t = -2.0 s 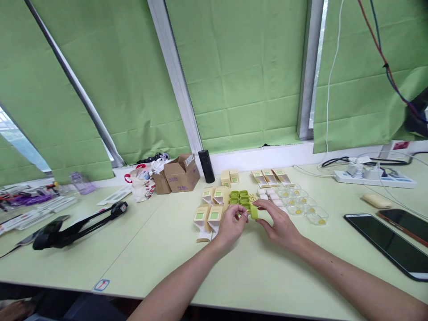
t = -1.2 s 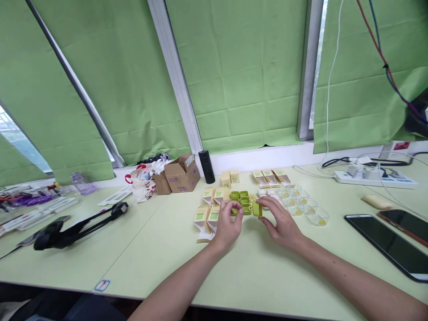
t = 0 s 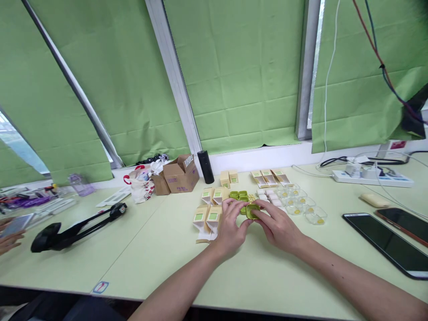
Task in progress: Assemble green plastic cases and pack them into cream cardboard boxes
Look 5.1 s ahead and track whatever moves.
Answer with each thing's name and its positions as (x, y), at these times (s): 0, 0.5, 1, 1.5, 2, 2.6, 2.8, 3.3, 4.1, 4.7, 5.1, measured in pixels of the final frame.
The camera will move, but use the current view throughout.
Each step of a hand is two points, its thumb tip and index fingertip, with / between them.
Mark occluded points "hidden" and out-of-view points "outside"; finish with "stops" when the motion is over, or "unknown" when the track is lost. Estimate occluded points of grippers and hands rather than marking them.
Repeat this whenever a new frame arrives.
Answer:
green plastic cap: (253, 211) (253, 211) (252, 210) (252, 209) (255, 205) (255, 213) (248, 201) (242, 197) (244, 202) (246, 205) (247, 204)
left hand: (251, 219)/(251, 204) (251, 219)/(251, 204) (251, 218)/(250, 204) (252, 218)/(250, 203) (248, 217)/(247, 201) (248, 215)/(259, 208) (248, 206)/(248, 193) (246, 204)/(238, 192) (251, 211)/(241, 197) (252, 212)/(244, 198) (253, 212)/(244, 199)
right hand: (261, 218)/(250, 213) (262, 218)/(250, 214) (263, 218)/(250, 213) (262, 218)/(249, 212) (261, 207)/(261, 211) (262, 206)/(261, 213) (271, 200)/(269, 204) (285, 210)/(279, 206) (265, 202)/(262, 203) (265, 206)/(264, 200) (262, 210)/(261, 202)

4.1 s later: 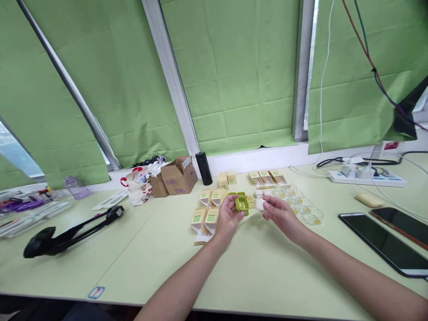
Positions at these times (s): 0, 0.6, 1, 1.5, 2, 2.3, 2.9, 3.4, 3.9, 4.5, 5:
green plastic cap: (241, 203) (244, 206) (244, 206) (243, 205) (244, 205) (246, 206) (251, 211) (253, 213) (252, 209) (249, 207) (248, 210)
small yellow plastic ring pin: (236, 204) (237, 206) (237, 206) (237, 207) (237, 208) (239, 208) (243, 212) (245, 213) hidden hidden hidden
white plastic insert: (260, 204) (261, 204) (263, 206) (263, 204) (259, 203) (258, 204) (257, 210) (258, 211) (258, 209) (255, 208) (254, 212)
left hand: (248, 212)/(239, 198) (250, 214)/(242, 200) (251, 214)/(242, 200) (250, 212)/(240, 198) (250, 213)/(242, 199) (252, 215)/(245, 201) (256, 220)/(251, 204) (258, 222)/(251, 206) (254, 217)/(252, 199) (253, 216)/(249, 200) (251, 210)/(250, 199)
right hand: (262, 203)/(259, 204) (263, 208)/(261, 201) (259, 212)/(258, 203) (261, 209)/(264, 199) (261, 209)/(257, 198) (260, 204)/(256, 200) (258, 208)/(254, 210) (256, 209)/(254, 213) (257, 207)/(253, 205) (257, 210)/(255, 210) (255, 218)/(250, 206)

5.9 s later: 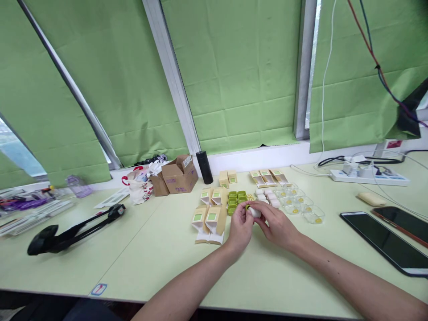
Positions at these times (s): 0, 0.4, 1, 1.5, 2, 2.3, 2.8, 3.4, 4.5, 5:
green plastic cap: (248, 209) (247, 210) (248, 211) (248, 210) (248, 210) (248, 210) (249, 208) (253, 206) (251, 207) (239, 202)
small yellow plastic ring pin: hidden hidden hidden hidden hidden hidden hidden (244, 205) (248, 210) (235, 198)
white plastic insert: (255, 212) (254, 212) (253, 211) (252, 210) (251, 210) (251, 210) (252, 208) (256, 200) (256, 206) (245, 202)
left hand: (253, 208)/(253, 204) (254, 210)/(251, 205) (259, 212)/(253, 198) (257, 210)/(254, 202) (256, 209)/(254, 202) (257, 210)/(254, 202) (255, 209)/(249, 198) (245, 206)/(241, 196) (248, 214)/(251, 200) (244, 200)/(244, 200)
right hand: (257, 216)/(248, 205) (258, 216)/(247, 206) (259, 217)/(249, 204) (258, 216)/(248, 205) (258, 215)/(248, 205) (258, 215)/(248, 205) (258, 215)/(252, 201) (258, 205)/(257, 199) (260, 203)/(257, 207) (323, 213)/(316, 209)

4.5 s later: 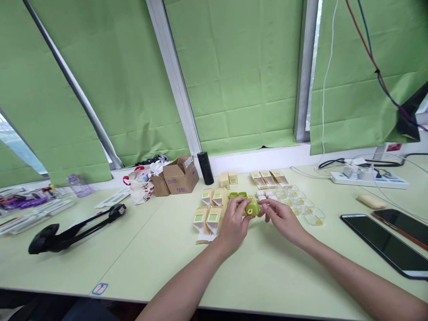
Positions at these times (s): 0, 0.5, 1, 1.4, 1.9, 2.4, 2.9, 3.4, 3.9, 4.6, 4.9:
green plastic cap: (252, 208) (241, 202) (243, 201) (241, 201) (237, 196) (237, 197) (238, 197) (238, 198) (239, 199) (244, 201) (245, 202)
small yellow plastic ring pin: (249, 210) (237, 199) (238, 199) (237, 199) (231, 196) (232, 196) (233, 197) (233, 197) (234, 198) (238, 200) (240, 200)
white plastic insert: (257, 207) (247, 203) (248, 203) (246, 202) (241, 197) (242, 198) (242, 199) (242, 199) (243, 201) hidden hidden
clear plastic case: (314, 217) (318, 217) (286, 221) (259, 224) (254, 205) (257, 205) (257, 206) (257, 208) (256, 209) stops
left hand: (250, 214)/(252, 201) (245, 201)/(245, 201) (245, 199)/(245, 208) (243, 199)/(243, 205) (238, 196)/(239, 200) (238, 197)/(240, 205) (238, 197)/(240, 204) (238, 197)/(240, 204) (239, 198)/(241, 201) (246, 202)/(245, 204) (248, 203)/(247, 205)
right hand: (262, 204)/(258, 208) (324, 215)/(317, 211) unknown

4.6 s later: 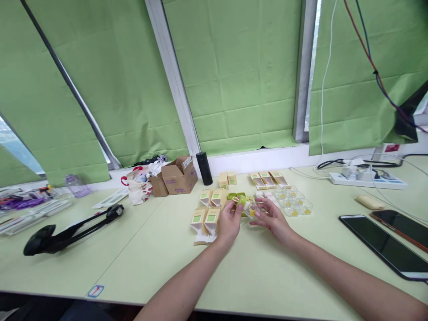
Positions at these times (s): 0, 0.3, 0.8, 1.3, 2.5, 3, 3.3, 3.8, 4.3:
green plastic cap: (242, 202) (244, 203) (246, 206) (248, 207) (258, 203) (258, 204) (254, 203) (250, 207) (249, 210)
small yellow plastic ring pin: (236, 201) (238, 201) (241, 202) (244, 203) (254, 198) (255, 199) (252, 198) (248, 204) (248, 208)
clear plastic case: (252, 211) (252, 212) (251, 212) (251, 213) (261, 208) (261, 210) (257, 208) (252, 210) (249, 215)
left hand: (244, 202)/(244, 205) (246, 204)/(246, 206) (248, 206)/(248, 205) (250, 208)/(250, 204) (239, 202)/(239, 212) (244, 205)/(242, 208) (244, 204)/(243, 205) (254, 215)/(246, 200) (251, 220)/(249, 205)
right hand: (255, 212)/(256, 201) (255, 211)/(255, 201) (254, 214)/(254, 202) (252, 217)/(252, 201) (266, 204)/(260, 197) (266, 205)/(261, 197) (261, 209)/(261, 194) (252, 215)/(257, 198) (262, 203)/(258, 196)

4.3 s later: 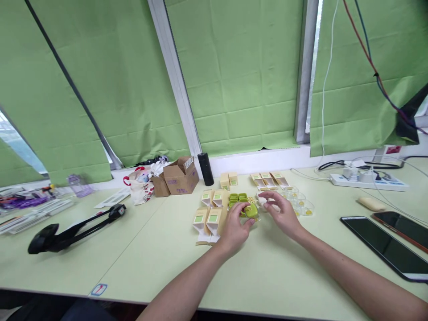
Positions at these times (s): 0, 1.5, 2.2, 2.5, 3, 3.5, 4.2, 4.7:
green plastic cap: (251, 210) (263, 223) stops
small yellow plastic ring pin: (250, 209) (260, 220) hidden hidden hidden hidden hidden hidden
clear plastic case: (251, 216) (262, 231) stops
cream cardboard box: (257, 180) (257, 173) (238, 194) (236, 196) (242, 206) (255, 220) (254, 214) (246, 196)
left hand: (253, 220)/(251, 205) (246, 206)/(246, 202) (232, 194)/(238, 198) (237, 200)/(236, 195) (251, 213)/(238, 200) (245, 216)/(248, 216) (256, 219)/(247, 202) (246, 205)/(232, 192)
right hand: (263, 203)/(260, 197) (259, 191)/(251, 188) (258, 227)/(250, 228) (264, 219)/(254, 215) (264, 215)/(260, 199) (265, 218)/(258, 204) (266, 219)/(262, 199) (266, 215)/(261, 199)

